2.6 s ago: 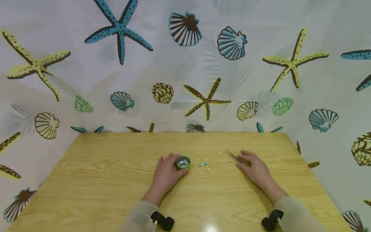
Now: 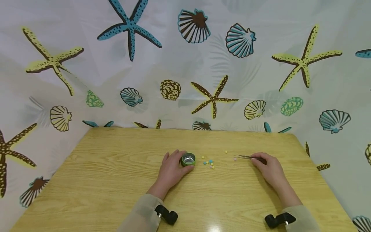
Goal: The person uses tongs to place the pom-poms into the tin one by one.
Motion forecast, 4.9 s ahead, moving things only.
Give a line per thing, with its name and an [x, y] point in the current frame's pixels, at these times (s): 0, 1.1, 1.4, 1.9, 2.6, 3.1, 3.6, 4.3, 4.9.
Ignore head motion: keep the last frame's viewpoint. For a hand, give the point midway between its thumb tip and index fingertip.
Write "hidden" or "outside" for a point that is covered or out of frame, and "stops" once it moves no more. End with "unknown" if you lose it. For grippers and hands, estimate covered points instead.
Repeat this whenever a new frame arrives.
metal tweezers: [249, 157] [250, 158] [250, 159] [250, 159] [250, 159] [244, 156] [231, 153] [213, 154] [205, 157]
pink pom-pom: [235, 159] [235, 159] [235, 159] [235, 159] [235, 158] [230, 155] [217, 153] [199, 154] [191, 158]
right hand: [235, 153] [236, 154] [236, 155] [236, 155] [236, 154] [231, 152] [219, 149] [202, 150] [196, 152]

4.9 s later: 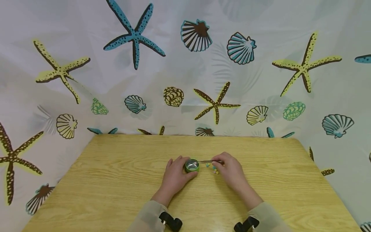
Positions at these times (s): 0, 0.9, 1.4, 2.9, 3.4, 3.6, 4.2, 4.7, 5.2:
metal tweezers: [209, 162] [208, 162] [215, 158] [244, 157] stops
right hand: [200, 157] [199, 158] [205, 154] [230, 152] stops

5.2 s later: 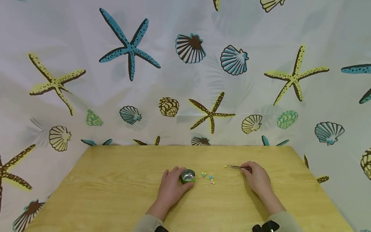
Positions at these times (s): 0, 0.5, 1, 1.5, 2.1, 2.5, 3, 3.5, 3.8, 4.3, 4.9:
metal tweezers: [239, 167] [239, 167] [239, 168] [239, 168] [239, 167] [240, 168] [240, 168] [240, 167] [239, 165] [232, 163] [221, 164]
yellow pom-pom: [225, 166] [225, 166] [225, 166] [225, 166] [225, 166] [225, 166] [225, 166] [225, 168] [224, 164] [216, 162] [205, 164]
right hand: [226, 163] [225, 164] [223, 164] [223, 164] [223, 163] [224, 163] [224, 164] [225, 164] [224, 161] [217, 159] [207, 161]

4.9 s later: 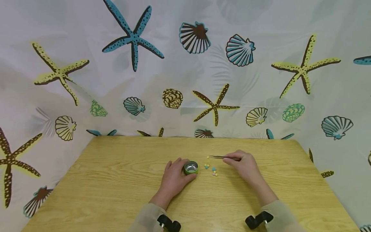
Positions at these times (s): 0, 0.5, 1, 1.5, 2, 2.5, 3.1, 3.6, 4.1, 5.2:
metal tweezers: [224, 157] [215, 158] [209, 162] [209, 162] [215, 158] [223, 158] [225, 162] [224, 162] [223, 164] [225, 158]
yellow pom-pom: [208, 157] [199, 159] [193, 164] hidden hidden hidden hidden hidden hidden hidden
right hand: [210, 154] [202, 155] [197, 158] [197, 158] [203, 154] [208, 155] [211, 157] [211, 158] [210, 159] [212, 155]

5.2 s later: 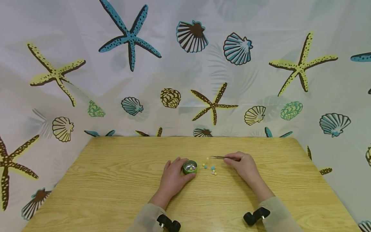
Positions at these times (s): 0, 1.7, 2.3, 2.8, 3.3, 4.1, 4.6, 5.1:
metal tweezers: [224, 157] [210, 161] [210, 161] [211, 160] [212, 160] [216, 160] stops
yellow pom-pom: [208, 158] [195, 164] [195, 165] [195, 165] [195, 165] [192, 168] stops
right hand: [211, 154] [197, 157] [198, 157] [199, 157] [200, 157] [203, 156] stops

